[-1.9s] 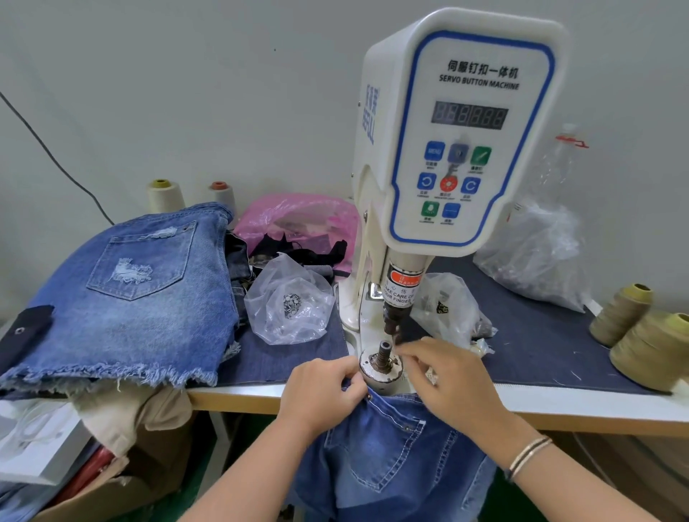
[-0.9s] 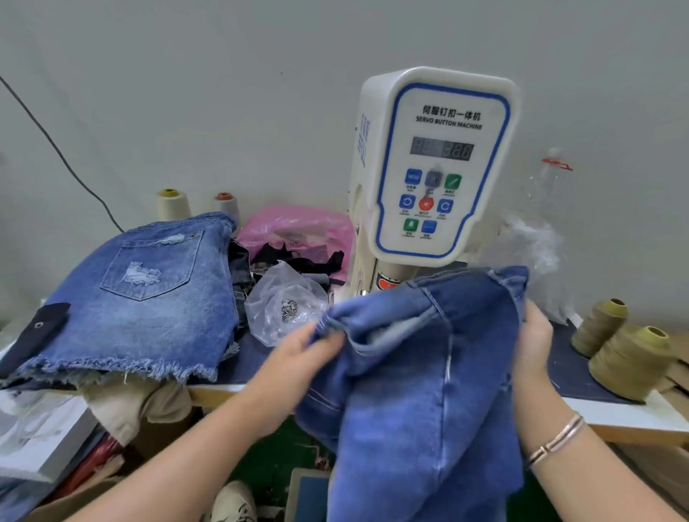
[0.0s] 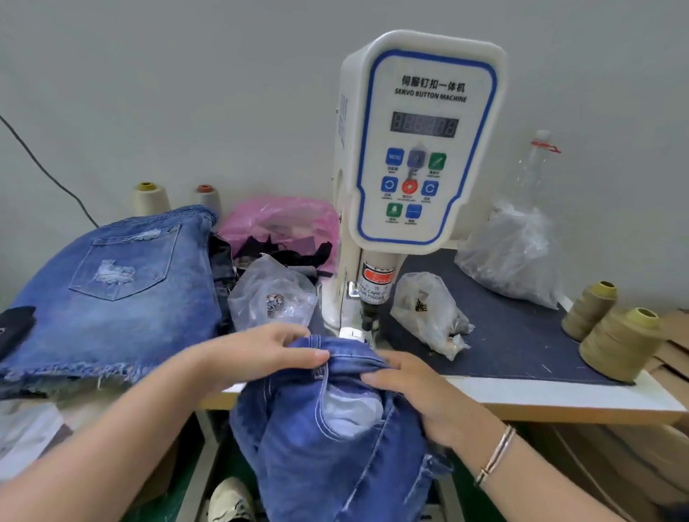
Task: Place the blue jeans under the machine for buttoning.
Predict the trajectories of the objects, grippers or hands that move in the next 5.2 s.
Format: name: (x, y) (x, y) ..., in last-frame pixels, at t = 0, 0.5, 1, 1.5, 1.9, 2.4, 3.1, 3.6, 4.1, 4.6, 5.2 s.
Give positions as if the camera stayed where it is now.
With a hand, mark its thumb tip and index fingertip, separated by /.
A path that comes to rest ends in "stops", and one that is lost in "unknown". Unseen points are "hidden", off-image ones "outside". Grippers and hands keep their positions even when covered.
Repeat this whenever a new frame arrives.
blue denim jeans with white stitching: (339, 433) (361, 409) (359, 413) (360, 417) (360, 419) (359, 419) (356, 420) stops
left hand: (337, 361)/(326, 362) (358, 324)/(353, 329) (366, 323)/(369, 332) (353, 330)/(358, 332) (352, 328)/(356, 332) (350, 332)/(357, 333) (356, 347)/(359, 345) (332, 361)/(347, 348) (346, 333)/(343, 348) (347, 321)/(332, 353) (346, 322)/(335, 352)
right hand: (357, 381)/(338, 368) (388, 327)/(376, 328) (374, 335)/(374, 325) (385, 330)/(384, 326) (395, 330)/(393, 324) (391, 334)/(388, 328) (381, 345)/(382, 338) (378, 344)/(380, 334) (433, 295)/(426, 303) (417, 310)/(426, 309) (428, 297)/(424, 302)

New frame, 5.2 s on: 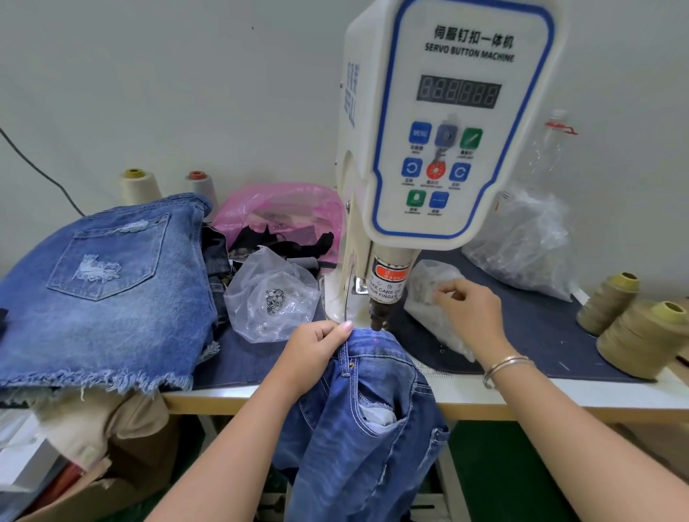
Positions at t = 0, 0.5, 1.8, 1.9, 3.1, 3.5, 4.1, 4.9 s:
blue denim jeans with white stitching: (362, 428) (360, 433) hidden hidden hidden hidden (351, 451) (352, 446)
right hand: (439, 291)/(435, 297) (377, 335)/(381, 340) (293, 298)/(287, 302) (289, 298)/(284, 296) (277, 306)/(267, 302) (274, 296)/(269, 299) (377, 355)/(367, 350) (371, 340)/(371, 341)

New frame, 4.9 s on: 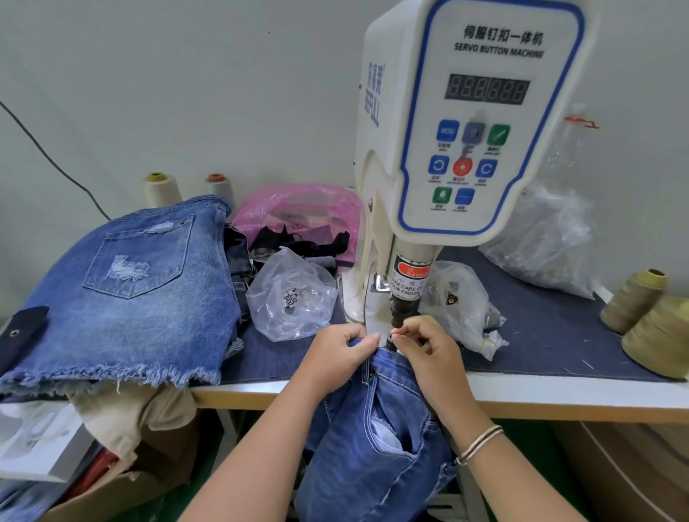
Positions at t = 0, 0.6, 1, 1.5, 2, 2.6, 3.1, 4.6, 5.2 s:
blue denim jeans with white stitching: (374, 441) (374, 411) (375, 413) (371, 426) (361, 412) (390, 414) (377, 410) (374, 437) (371, 430)
left hand: (377, 334)/(355, 354) (383, 296)/(341, 302) (353, 329)/(336, 352) (355, 314)/(355, 335) (345, 348)/(362, 334) (382, 354)/(379, 350) (359, 347)/(364, 339) (361, 336)/(340, 357) (357, 323)/(323, 352)
right hand: (391, 337)/(392, 337) (411, 377)/(409, 369) (412, 353)/(395, 361) (405, 420)/(395, 354) (411, 319)/(387, 314) (406, 308)/(397, 321) (393, 323)/(388, 322) (460, 286)/(450, 294) (445, 302)/(446, 305)

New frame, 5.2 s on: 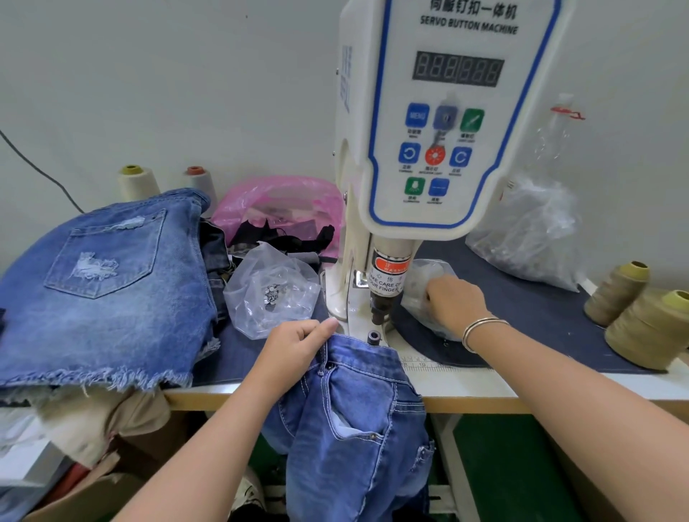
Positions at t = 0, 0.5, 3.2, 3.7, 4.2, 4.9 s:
right hand: (430, 297)/(431, 300) (431, 304)/(437, 300) (278, 295)/(271, 287) (267, 287)/(261, 276) (344, 347)/(346, 346) (380, 331)/(381, 316)

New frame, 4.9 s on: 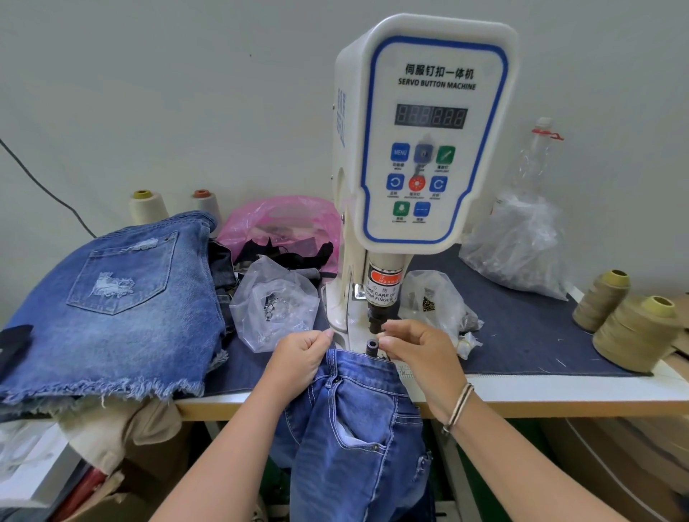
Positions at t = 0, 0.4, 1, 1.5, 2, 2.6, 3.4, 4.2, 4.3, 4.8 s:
blue denim jeans with white stitching: (350, 439) (350, 439) (350, 440) (352, 440) (358, 423) (376, 431) (392, 430) (383, 430) (382, 430) (385, 434)
left hand: (331, 330)/(308, 358) (331, 330)/(308, 357) (331, 330)/(308, 356) (329, 327)/(308, 356) (341, 289)/(318, 327) (364, 381)/(354, 374) (372, 370)/(364, 386) (355, 346)/(352, 365) stops
right hand: (378, 339)/(379, 325) (375, 339)/(377, 310) (387, 353)/(375, 307) (388, 368)/(382, 355) (398, 357)/(384, 350) (388, 335)/(377, 333) (392, 352)/(399, 372) (393, 337)/(408, 361) (392, 338)/(406, 362) (394, 343)/(397, 360)

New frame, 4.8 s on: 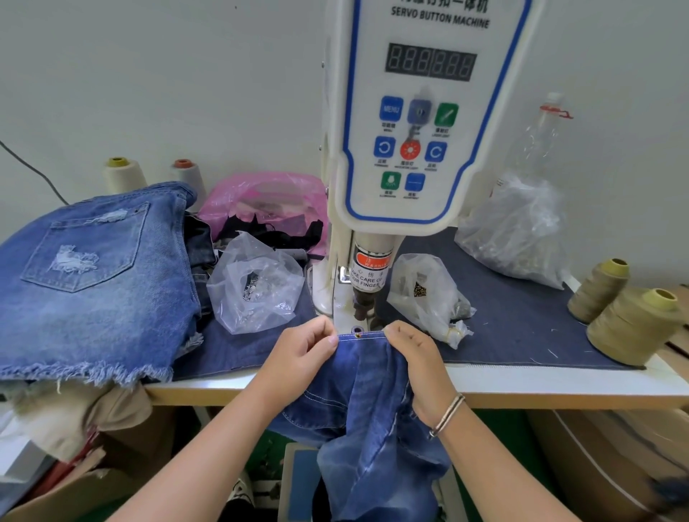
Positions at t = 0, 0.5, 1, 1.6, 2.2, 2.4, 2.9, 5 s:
blue denim jeans with white stitching: (366, 425) (359, 436) (358, 438) (360, 439) (362, 441) (359, 441) (361, 445) hidden
left hand: (336, 337)/(331, 353) (333, 347)/(330, 355) (323, 353)/(317, 358) stops
right hand: (381, 329)/(383, 348) (437, 282)/(425, 288) (417, 300)/(429, 290) (419, 281)/(414, 289) (425, 289)/(412, 288) (422, 287)/(416, 285) (369, 312)/(371, 302) (260, 300)/(253, 300)

